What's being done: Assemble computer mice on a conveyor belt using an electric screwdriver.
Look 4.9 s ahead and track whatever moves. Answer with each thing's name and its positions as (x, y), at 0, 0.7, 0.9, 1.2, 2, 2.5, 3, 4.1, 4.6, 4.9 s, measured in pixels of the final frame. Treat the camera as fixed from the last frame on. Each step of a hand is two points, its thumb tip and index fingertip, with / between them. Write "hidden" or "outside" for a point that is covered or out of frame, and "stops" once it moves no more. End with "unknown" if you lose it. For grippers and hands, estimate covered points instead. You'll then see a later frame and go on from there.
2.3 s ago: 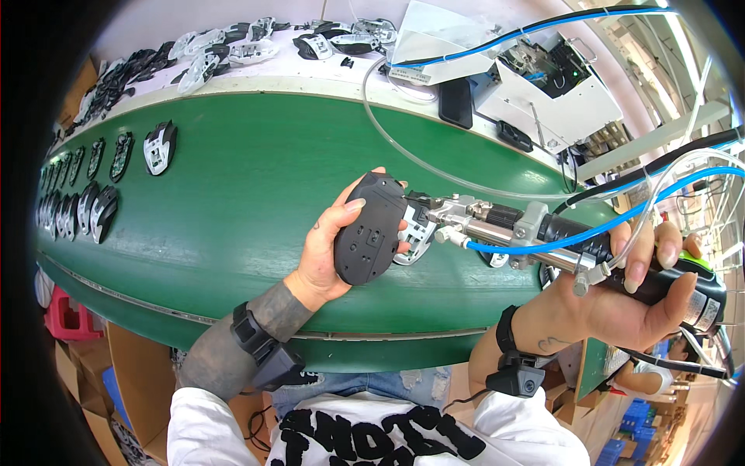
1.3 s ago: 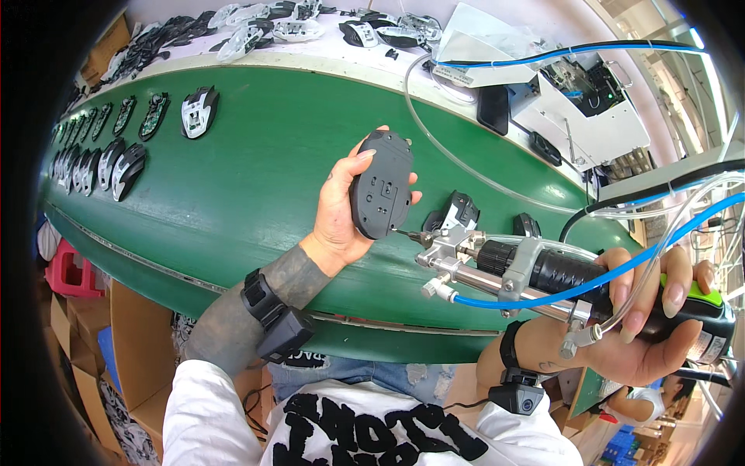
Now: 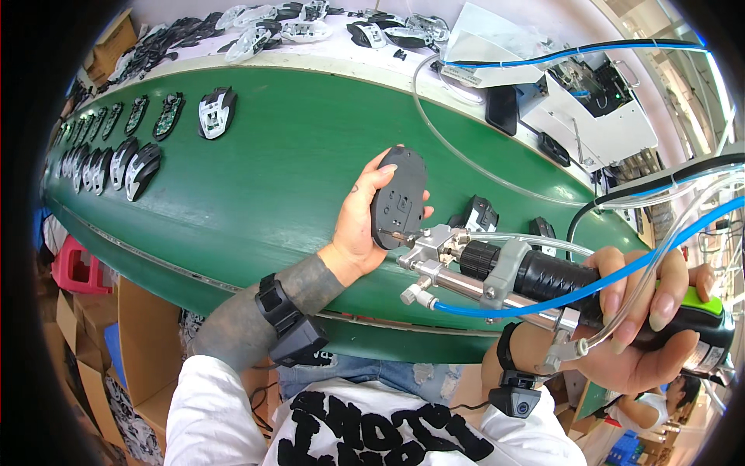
electric screwdriver: (549, 280) (580, 317) (586, 295) (604, 292) (605, 252) (611, 255) (605, 247) (578, 274) (588, 283) (579, 290)
black and white mouse: (398, 198) (454, 216) stops
black and white mouse: (216, 112) (233, 107) (311, 132) (365, 152) (429, 213) (426, 212) (428, 224) (387, 177) (383, 177) (397, 192)
left hand: (392, 167)/(406, 151) (267, 116)/(245, 94) (327, 151)/(318, 119) (380, 167)/(374, 128) (414, 177)/(442, 166) (418, 183)/(435, 166) (427, 194)/(448, 182) (376, 144)/(396, 126) (374, 146)/(390, 128) (389, 160)/(404, 142)
right hand: (685, 355)/(710, 283) (672, 336)/(679, 232) (689, 314)/(681, 225) (707, 325)/(708, 259) (707, 305)/(708, 268) (710, 316)/(717, 273) (710, 303)/(709, 266) (701, 348)/(715, 278) (705, 357)/(718, 296) (704, 363)/(716, 304)

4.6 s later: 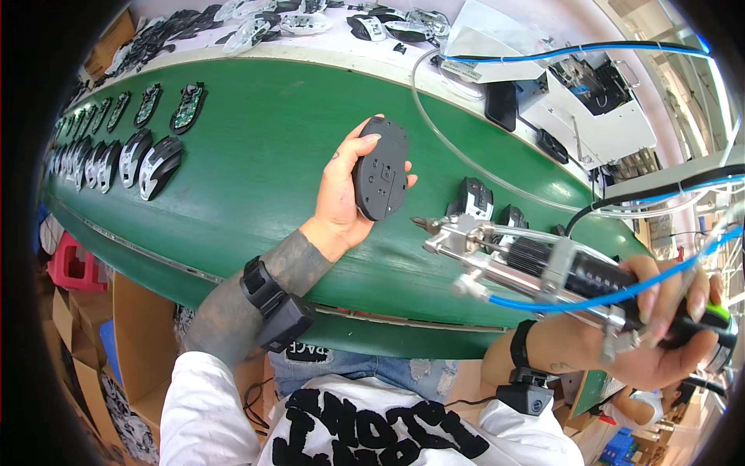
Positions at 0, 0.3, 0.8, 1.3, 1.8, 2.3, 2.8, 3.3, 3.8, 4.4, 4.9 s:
electric screwdriver: (588, 277) (580, 285) (566, 283) (590, 278) (610, 275) (607, 267) (599, 256) (595, 261) (608, 272) (598, 270) (580, 257)
black and white mouse: (381, 169) (394, 184) (404, 194) (455, 208) stops
black and white mouse shell: (161, 167) (161, 167) (161, 167) (161, 167) (191, 97) (205, 107) (209, 109) (213, 114) (215, 113) (223, 116) (223, 116)
black and white mouse shell: (135, 158) (135, 158) (135, 158) (135, 158) (135, 158) (135, 158) (135, 158) (135, 158) (135, 158) (168, 99) (166, 107)
left hand: (371, 137)/(387, 120) (386, 152)/(401, 134) (397, 164)/(414, 147) (297, 147)/(294, 102) (206, 94)/(196, 76) (219, 98)/(212, 77) (226, 99)/(216, 82) (232, 110)/(224, 84) (238, 95)/(221, 83) (178, 89)/(168, 79) (181, 90)/(176, 78)
right hand: (704, 351)/(717, 292) (704, 358)/(715, 300) (700, 360)/(709, 288) (705, 296)/(710, 236) (698, 285)/(695, 228) (696, 286)/(690, 229) (694, 268)/(690, 217) (691, 269)/(685, 215) (684, 271)/(678, 215) (701, 319)/(707, 247) (695, 302)/(697, 234)

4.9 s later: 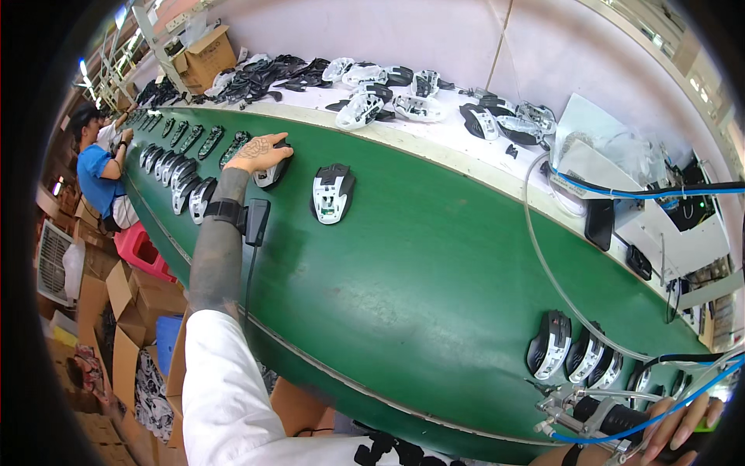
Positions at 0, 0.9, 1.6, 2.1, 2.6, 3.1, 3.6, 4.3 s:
electric screwdriver: (625, 421) (629, 421) (676, 430) (661, 408) (647, 411) (648, 411) (646, 416) (614, 433)
black and white mouse shell: (333, 193) (333, 193) (477, 288) (505, 344) (507, 356) (508, 351) (508, 362) (493, 320)
black mouse base with circuit board: hidden hidden (483, 305) (508, 350) (510, 360) (511, 356) (510, 366) (496, 332)
black and white mouse shell: (272, 167) (273, 163) (300, 188) stops
left hand: (288, 150)/(282, 134) (298, 147)/(290, 139) (491, 260)/(496, 248) (512, 318)/(533, 301) (514, 333)/(538, 308) (515, 327)/(533, 311) (520, 341)/(543, 320) (488, 297)/(512, 267)

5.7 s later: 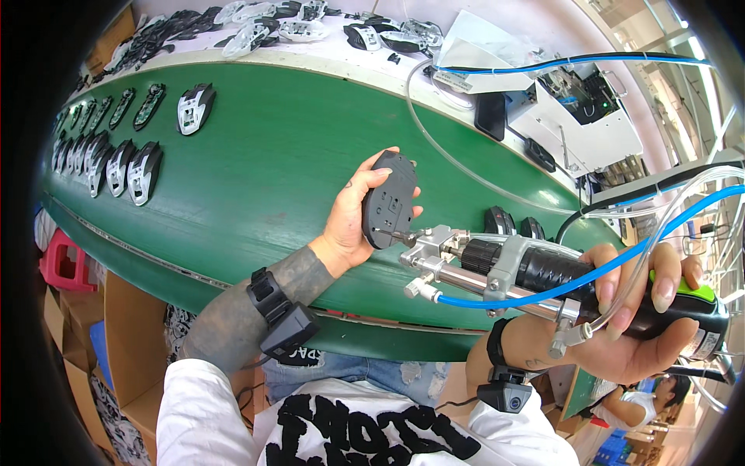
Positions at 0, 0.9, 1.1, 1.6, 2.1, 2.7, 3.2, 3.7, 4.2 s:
electric screwdriver: (549, 274) (637, 283) (640, 284) (629, 280) (621, 279) (644, 270) (658, 284) (598, 257) (585, 241)
black and white mouse shell: (389, 200) (468, 247) stops
black and white mouse shell: (196, 108) (196, 108) (196, 108) (196, 108) (196, 108) (196, 108) (323, 150) (419, 205) (422, 222)
black mouse base with circuit board: hidden hidden hidden hidden hidden hidden hidden (405, 204) (416, 225)
right hand: (686, 341)/(700, 269) (668, 287)/(664, 227) (667, 284)/(666, 228) (667, 271)/(662, 219) (663, 270)/(656, 220) (637, 261)/(644, 218) (665, 271)/(668, 236) (691, 306)/(697, 263) (691, 295)/(693, 248)

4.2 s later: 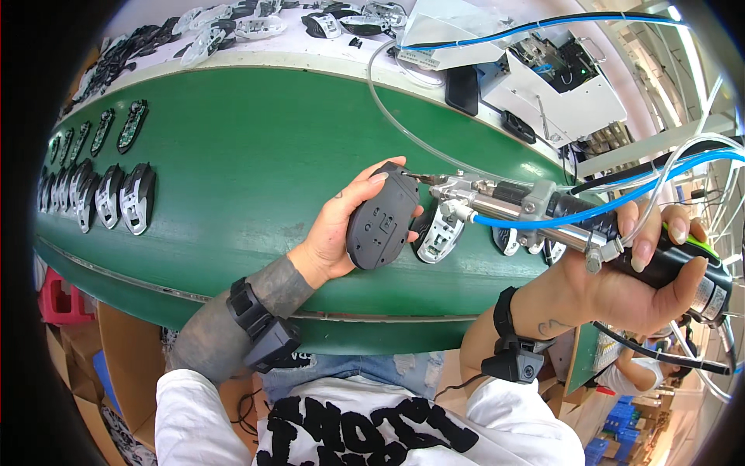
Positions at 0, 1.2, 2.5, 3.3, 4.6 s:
electric screwdriver: (576, 221) (587, 222) (541, 253) (537, 270) (630, 290)
black and white mouse shell: (382, 217) (384, 216) (311, 169) (333, 183) (427, 237)
black mouse base with circuit board: (383, 217) (374, 213) (335, 176) (350, 186) hidden
black and white mouse shell: (137, 198) (137, 198) (137, 198) (137, 198) (166, 148)
left hand: (379, 177)/(404, 162) (366, 174)/(390, 157) (319, 145)/(341, 120) (339, 154)/(357, 132) (179, 152)/(166, 127)
right hand: (703, 282)/(705, 227) (700, 255)/(698, 208) (690, 294)/(692, 219) (699, 337)/(706, 253) (676, 286)/(671, 208)

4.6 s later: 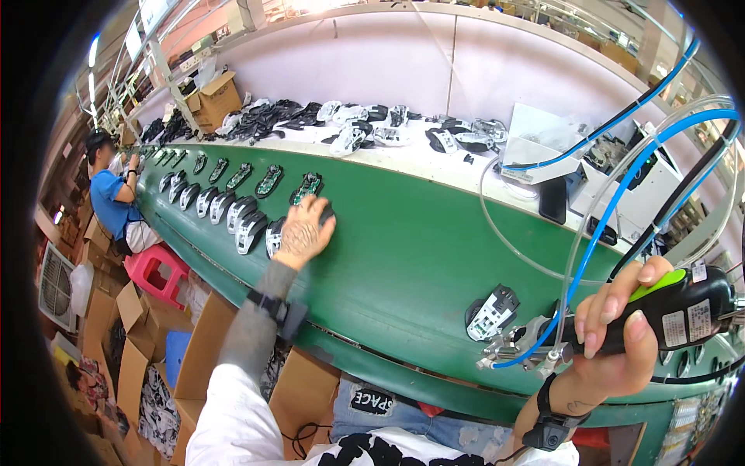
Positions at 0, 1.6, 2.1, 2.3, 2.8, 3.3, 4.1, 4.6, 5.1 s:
electric screwdriver: (605, 326) (605, 300) (599, 302) (603, 302) (602, 302) (603, 308) (588, 322) (567, 320) (578, 327)
black and white mouse shell: (317, 216) (467, 283) (468, 292) (463, 285) (461, 281) (446, 264) (438, 259) (437, 266) (445, 274)
black mouse base with circuit board: (307, 188) (468, 282) (468, 290) (463, 284) (461, 280) (446, 264) (438, 259) (437, 265) (445, 273)
left hand: (328, 222)/(320, 200) (468, 268)/(485, 256) (473, 277)/(494, 264) (467, 270)/(483, 257) (460, 266)/(485, 252) (451, 245)/(469, 234) (442, 241)/(456, 222) (442, 247)/(460, 228) (454, 256)/(466, 241)
right hand: (639, 317)/(645, 265) (692, 321)/(697, 277) (692, 325)/(693, 277) (699, 328)/(700, 276) (695, 318)/(696, 272) (706, 341)/(703, 285) (697, 350)/(692, 275) (679, 341)/(673, 273) (692, 351)/(688, 286)

